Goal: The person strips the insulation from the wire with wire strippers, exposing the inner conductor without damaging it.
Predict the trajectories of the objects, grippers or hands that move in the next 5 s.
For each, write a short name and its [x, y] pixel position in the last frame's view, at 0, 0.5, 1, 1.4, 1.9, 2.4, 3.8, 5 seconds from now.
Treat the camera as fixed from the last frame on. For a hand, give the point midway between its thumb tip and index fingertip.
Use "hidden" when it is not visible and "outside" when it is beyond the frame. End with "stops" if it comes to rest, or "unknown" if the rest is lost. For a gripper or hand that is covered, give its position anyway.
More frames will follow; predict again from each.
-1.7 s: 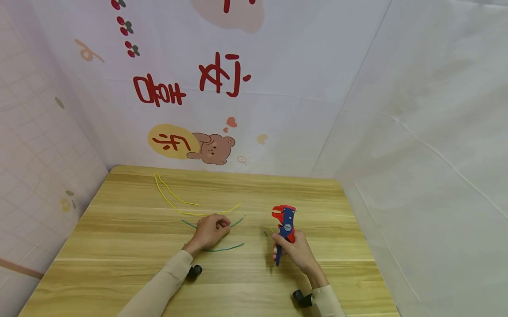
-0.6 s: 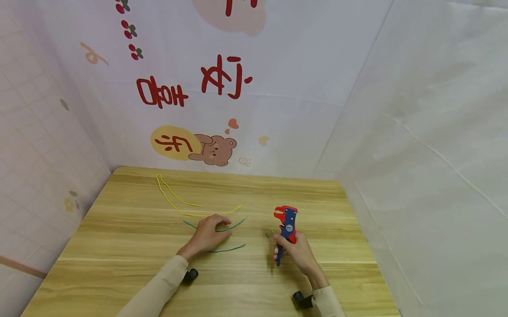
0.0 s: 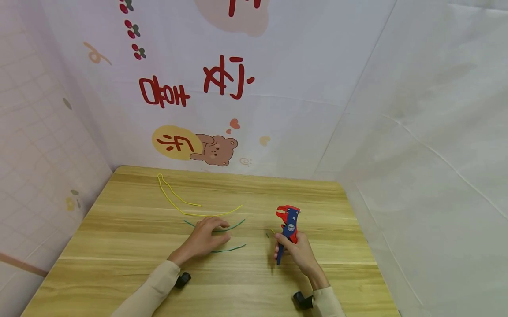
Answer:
red and blue wire stripper: [289, 229] [289, 230] [289, 229] [289, 229] [290, 229] [289, 230] [288, 229] [277, 232]
short green wire: [222, 251] [222, 251] [222, 251] [222, 251] [222, 251] [221, 252] [219, 242] [222, 224]
left hand: [228, 234] [222, 242] [218, 252] [218, 256] [218, 258] [216, 259] [214, 246] [218, 229]
right hand: [277, 238] [277, 238] [277, 238] [277, 238] [277, 238] [277, 237] [276, 238] [265, 245]

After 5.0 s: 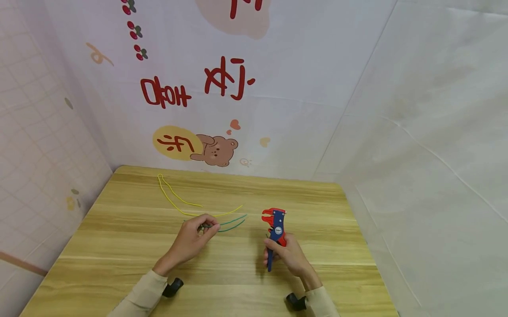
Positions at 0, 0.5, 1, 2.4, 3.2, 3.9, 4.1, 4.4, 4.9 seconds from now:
short green wire: [222, 224] [225, 222] [228, 221] stops
left hand: [218, 229] [220, 228] [222, 228] [227, 228] stops
right hand: [265, 245] [260, 249] [257, 252] [257, 256] [256, 256] [256, 255] stops

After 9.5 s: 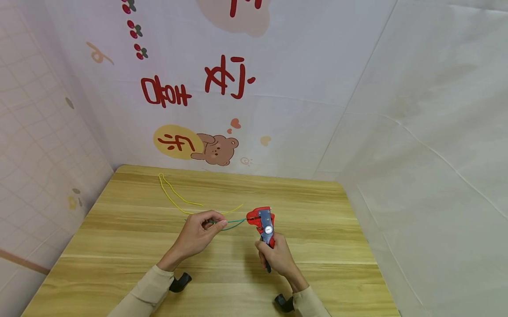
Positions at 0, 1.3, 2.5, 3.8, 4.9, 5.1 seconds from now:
red and blue wire stripper: [267, 231] [266, 230] [266, 231] [266, 231] [314, 224] [323, 223]
short green wire: [229, 222] [229, 221] [228, 222] [227, 222] [189, 212] [182, 210]

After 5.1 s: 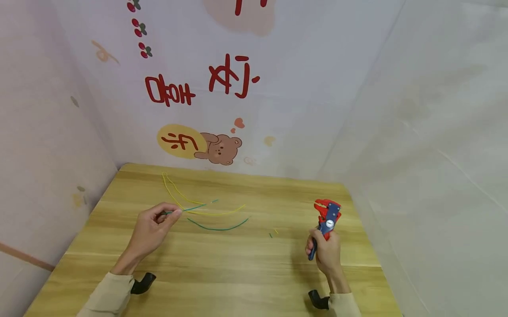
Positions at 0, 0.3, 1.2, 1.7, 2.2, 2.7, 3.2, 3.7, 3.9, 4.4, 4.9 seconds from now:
red and blue wire stripper: [326, 225] [310, 227] [278, 227] [273, 227] [272, 228] [273, 228] [273, 227] [273, 223] [273, 223] [272, 222] [314, 216]
short green wire: [185, 210] [197, 214] [217, 216] [220, 217] [220, 217] [221, 218] [222, 218] [221, 214] [220, 215] [219, 215] [184, 207]
left hand: [180, 216] [187, 219] [208, 220] [212, 221] [212, 221] [214, 222] [214, 222] [213, 220] [212, 219] [211, 219] [179, 211]
right hand: [308, 235] [297, 238] [266, 245] [261, 247] [261, 248] [262, 248] [263, 248] [264, 245] [264, 244] [262, 244] [296, 229]

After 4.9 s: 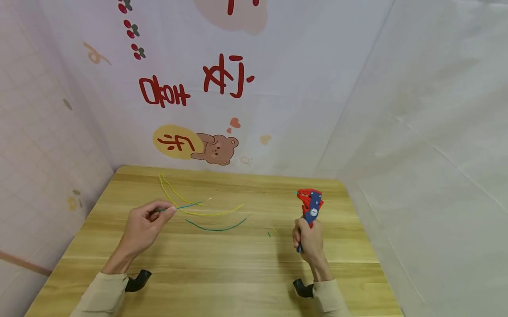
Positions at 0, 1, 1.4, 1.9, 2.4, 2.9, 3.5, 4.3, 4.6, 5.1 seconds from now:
red and blue wire stripper: [311, 214] [300, 223] [294, 226] [295, 226] [296, 226] [299, 226] [300, 225] [307, 222] stops
short green wire: [181, 208] [210, 225] [216, 234] [222, 240] [225, 241] [228, 238] [228, 239] [223, 240] stops
left hand: [176, 213] [203, 230] [213, 239] [222, 245] [225, 246] [228, 245] [229, 244] [211, 233] [201, 228] [196, 228]
right hand: [294, 228] [289, 238] [282, 239] [282, 238] [283, 237] [286, 235] [288, 235] [296, 233] [297, 234] [300, 238]

